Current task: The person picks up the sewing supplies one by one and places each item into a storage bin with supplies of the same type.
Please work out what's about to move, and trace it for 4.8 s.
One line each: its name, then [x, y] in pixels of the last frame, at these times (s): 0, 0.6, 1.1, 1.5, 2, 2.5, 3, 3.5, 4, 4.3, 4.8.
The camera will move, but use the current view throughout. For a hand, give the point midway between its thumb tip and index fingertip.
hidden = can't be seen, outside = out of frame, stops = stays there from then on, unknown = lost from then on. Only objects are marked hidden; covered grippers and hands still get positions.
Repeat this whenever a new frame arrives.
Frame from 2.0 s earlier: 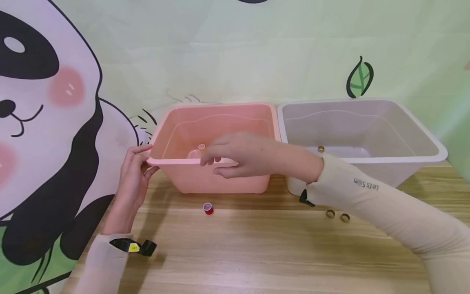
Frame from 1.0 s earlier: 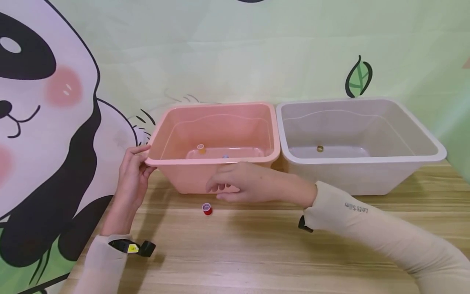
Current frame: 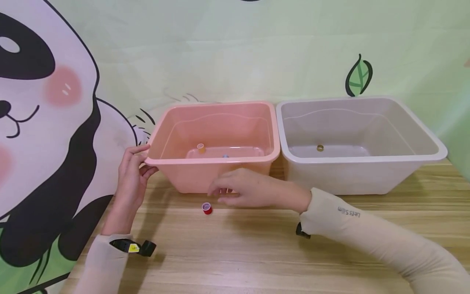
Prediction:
right hand: [214, 194] [215, 198] [216, 200] [215, 203] [211, 203] [211, 204] [208, 206] stops

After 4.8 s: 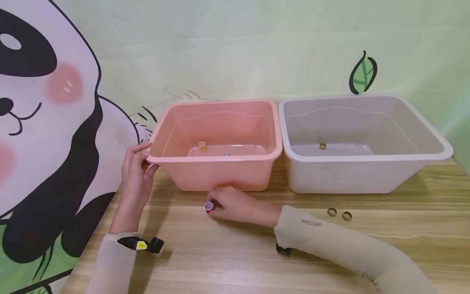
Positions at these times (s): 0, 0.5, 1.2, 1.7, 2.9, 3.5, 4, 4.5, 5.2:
red thread spool: [209, 207] [214, 200] [213, 201] [215, 207] [228, 198] [236, 190] [239, 184] [245, 178] [255, 168]
right hand: [208, 205] [212, 200] [212, 199] [214, 203] [225, 197] [233, 192] [236, 184] [243, 178] [251, 169]

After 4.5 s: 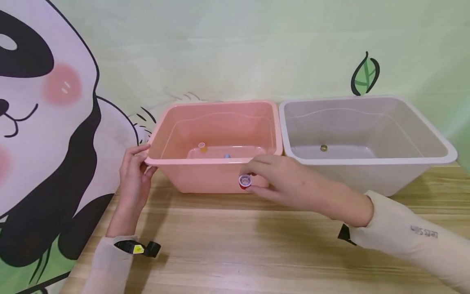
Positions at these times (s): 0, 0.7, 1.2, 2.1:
red thread spool: [245, 181] [255, 171] [265, 160] [269, 148]
right hand: [243, 181] [251, 172] [260, 163] [263, 152]

